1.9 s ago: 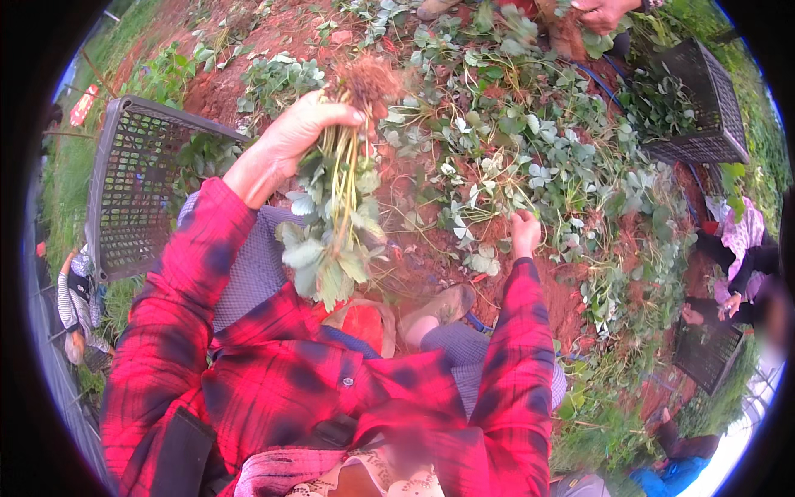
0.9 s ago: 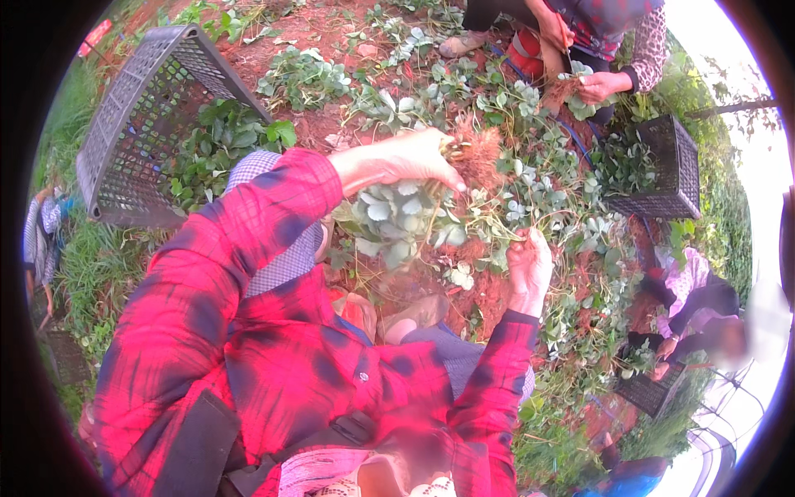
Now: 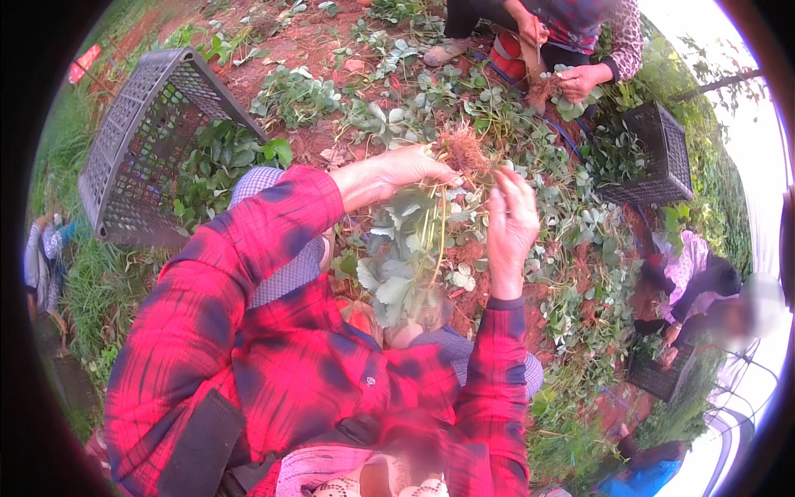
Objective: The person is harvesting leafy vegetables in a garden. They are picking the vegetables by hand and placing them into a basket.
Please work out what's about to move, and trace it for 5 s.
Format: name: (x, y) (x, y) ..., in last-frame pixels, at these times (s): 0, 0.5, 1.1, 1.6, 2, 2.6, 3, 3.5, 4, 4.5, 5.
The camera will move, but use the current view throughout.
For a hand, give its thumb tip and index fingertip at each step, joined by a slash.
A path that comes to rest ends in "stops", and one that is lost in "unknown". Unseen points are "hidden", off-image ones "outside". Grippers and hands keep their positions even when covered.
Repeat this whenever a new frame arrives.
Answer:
bunch of strawberry seedlings with roots: (425, 214) (417, 191) (401, 148) (411, 161) (391, 161) (424, 185) (416, 192) (404, 205) (398, 218) (419, 203) (359, 96)
left hand: (457, 182)/(469, 166) (440, 169)/(453, 139) (413, 134)/(417, 122) (443, 158)/(441, 141) (420, 150)/(422, 136) (455, 177)/(466, 152) (447, 170)/(456, 147) (431, 187)/(455, 160) (423, 204)/(439, 190) (446, 189)/(457, 164) (359, 53)/(355, 40)
right hand: (497, 192)/(500, 176) (487, 208)/(481, 206) (418, 216)/(427, 212) (440, 213)/(441, 213) (439, 202)/(440, 198) (451, 191)/(457, 178) (430, 184)/(437, 170) (476, 174)/(477, 157) (429, 216)/(425, 212) (440, 214)/(429, 212) (445, 275)/(444, 271)

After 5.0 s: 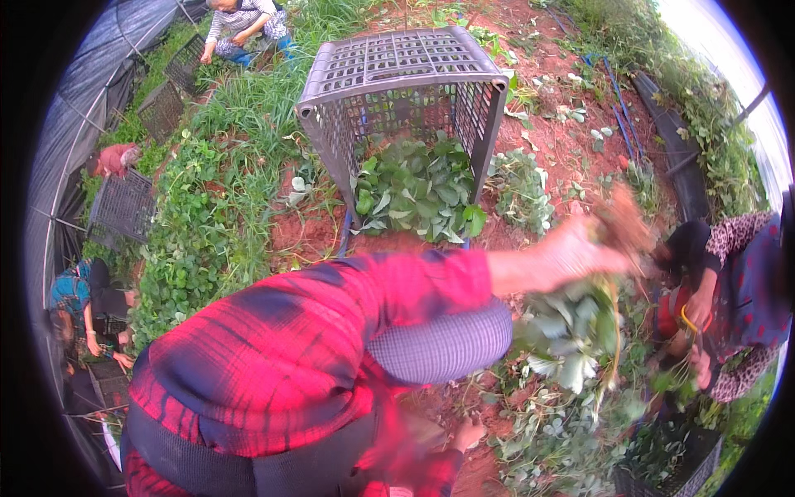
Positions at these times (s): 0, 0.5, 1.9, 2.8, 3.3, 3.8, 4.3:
bunch of strawberry seedlings with roots: (586, 292) (410, 168) hidden hidden hidden hidden hidden
small plantlet with thin runner: hidden hidden (519, 384) (530, 318) (538, 319) (520, 317) (536, 287)
left hand: (619, 264)/(625, 246) (392, 117)/(389, 118) (453, 213)/(463, 210) (493, 277)/(500, 275) (540, 314)/(546, 313) (535, 315)/(537, 319) (542, 263)/(543, 264)
right hand: (467, 417)/(469, 414) (451, 422)/(454, 425) (514, 388)/(512, 387) (529, 319)/(531, 315) (538, 322)/(535, 315) (524, 327)/(522, 319) (540, 352)/(538, 350)

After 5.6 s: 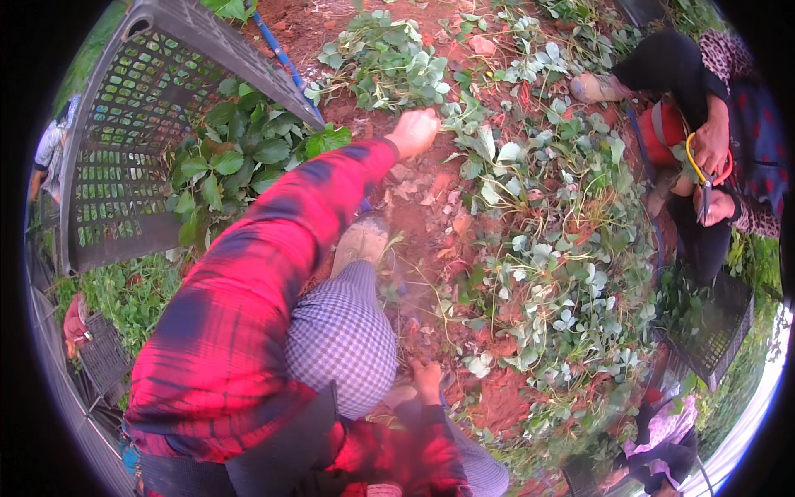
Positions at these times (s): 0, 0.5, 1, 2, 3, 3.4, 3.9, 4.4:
small plantlet with thin runner: (445, 114) (373, 39) hidden hidden hidden hidden hidden hidden
strawberry seedling with orange root ball: hidden hidden hidden (550, 368) (508, 409) (510, 428) (451, 332) (481, 322)
left hand: (429, 131)/(430, 127) (369, 58)/(364, 49) (387, 59)/(384, 45) (477, 454)/(499, 442) (500, 411)/(505, 397) (549, 436)/(548, 421) (487, 323)/(484, 327) (534, 343)/(535, 320)
right hand: (412, 357)/(408, 364) (412, 357)/(408, 361) (495, 351)/(489, 351) (561, 379)/(560, 374) (533, 433)/(554, 416) (526, 436)/(535, 409) (458, 339)/(458, 333) (491, 327)/(487, 329)

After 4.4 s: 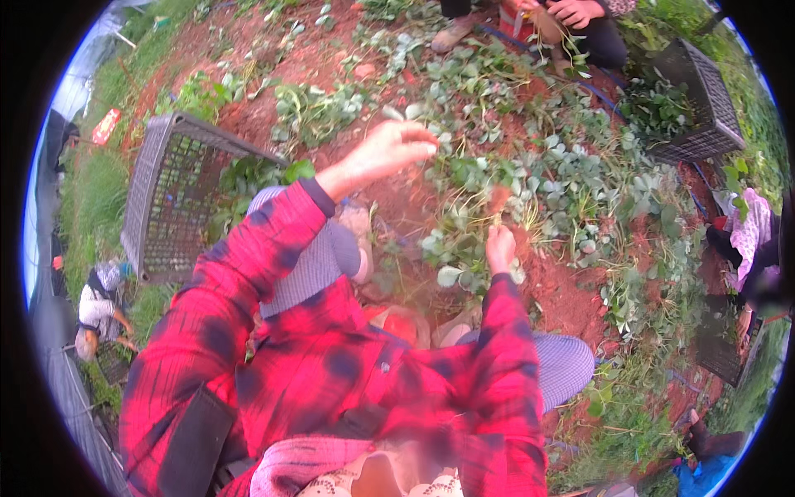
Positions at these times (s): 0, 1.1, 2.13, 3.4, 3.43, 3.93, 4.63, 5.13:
strawberry seedling with orange root ball: (478, 230) (404, 166) (407, 197) (421, 208) (416, 206) (437, 214) (419, 190) (415, 185)
left hand: (431, 147)/(433, 143) (403, 123)/(407, 116) (427, 153)/(437, 149) (441, 184)/(454, 177) (429, 184)/(445, 179) (448, 192)/(458, 185) (421, 128)/(423, 114) (418, 125)/(413, 123)
right hand: (487, 228)/(489, 234) (414, 246)/(423, 230) (503, 214)/(519, 193) (461, 211)/(467, 213) (450, 210)/(457, 213) (469, 201)/(473, 205) (433, 295)/(440, 282) (455, 213)/(462, 199)

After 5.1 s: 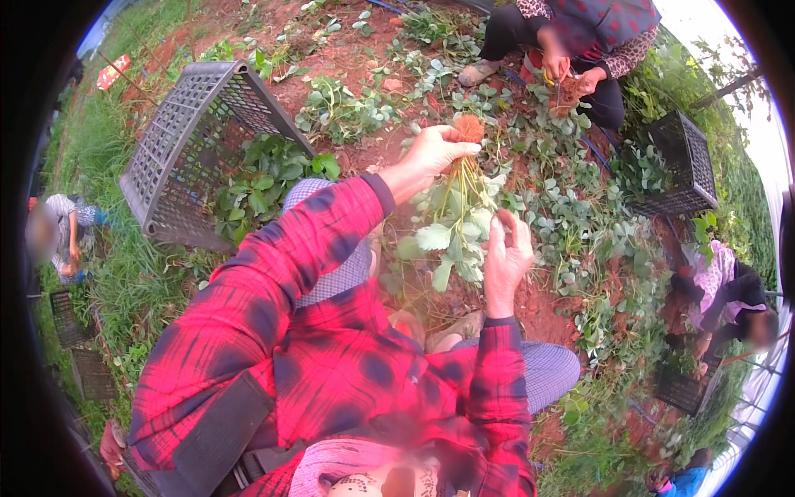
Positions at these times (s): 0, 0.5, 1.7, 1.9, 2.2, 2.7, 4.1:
strawberry seedling with orange root ball: (462, 196) (456, 197) (439, 157) (452, 157) (437, 134) (444, 188) (456, 211)
left hand: (478, 147)/(470, 145) (477, 162)/(470, 156) (441, 96)/(435, 92) (450, 101)/(444, 98) (427, 83)/(423, 78) (477, 145)/(481, 131) (478, 180)/(476, 179)
right hand: (495, 225)/(501, 215) (469, 211)/(471, 208) (468, 225)/(461, 217) (454, 237)/(447, 230) (460, 292)/(451, 285) (532, 259)/(521, 253) (491, 231)/(484, 236)

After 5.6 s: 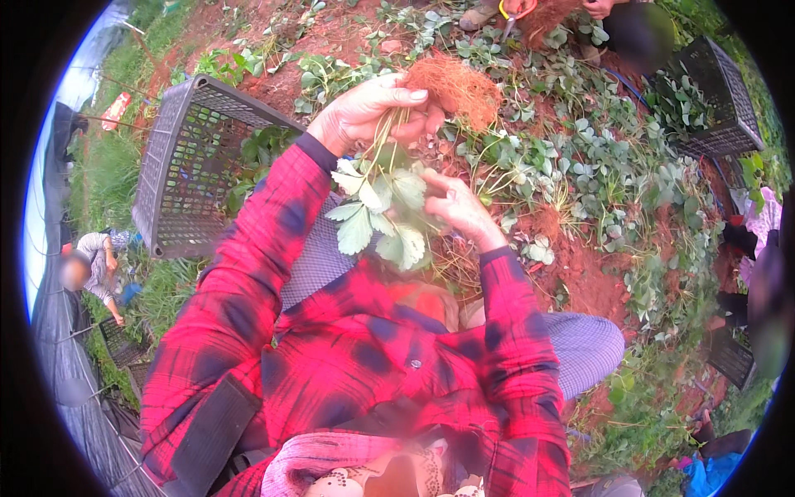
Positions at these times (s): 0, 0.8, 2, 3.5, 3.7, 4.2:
strawberry seedling with orange root ball: (400, 155) (393, 127) (440, 182) (402, 128) (412, 129) (397, 96)
left hand: (425, 95)/(443, 103) (408, 44)/(407, 62) (492, 147)/(492, 147) (437, 47)/(437, 63) (433, 40)/(435, 61) (346, 23)/(363, 39)
right hand: (429, 204)/(418, 177) (465, 230)/(457, 225) (495, 195)/(483, 197) (429, 220)/(435, 204) (426, 216)/(426, 211) (488, 262)/(481, 261)

